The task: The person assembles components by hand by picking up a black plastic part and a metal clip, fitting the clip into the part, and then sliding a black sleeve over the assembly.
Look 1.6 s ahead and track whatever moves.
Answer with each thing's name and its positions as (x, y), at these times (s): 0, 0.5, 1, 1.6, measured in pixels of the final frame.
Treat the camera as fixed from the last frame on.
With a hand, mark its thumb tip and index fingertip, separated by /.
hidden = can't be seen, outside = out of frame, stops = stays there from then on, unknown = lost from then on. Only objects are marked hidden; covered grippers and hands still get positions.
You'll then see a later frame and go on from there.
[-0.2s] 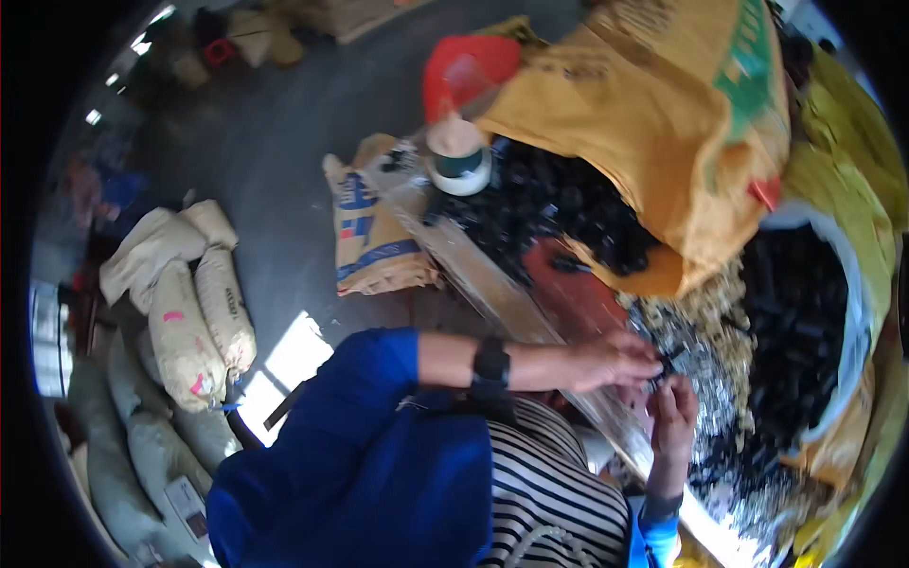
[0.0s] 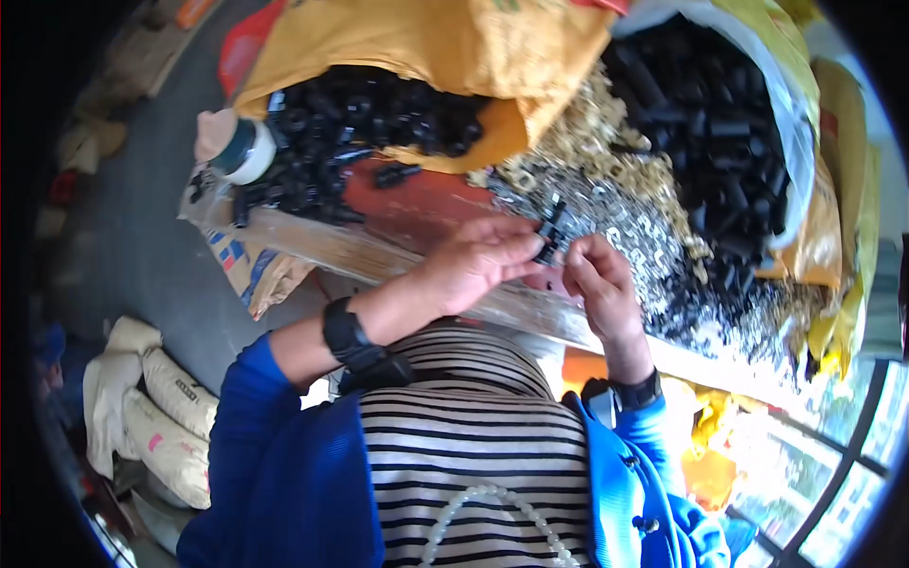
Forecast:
black plastic part: (550, 234) (548, 240) (552, 250) (553, 266)
left hand: (527, 237)/(544, 230) (525, 240)/(542, 239) (532, 249)/(552, 253) (534, 263)/(550, 261)
right hand: (574, 254)/(572, 262) (572, 261)/(568, 267) (572, 269)/(571, 270) (563, 280)/(569, 279)

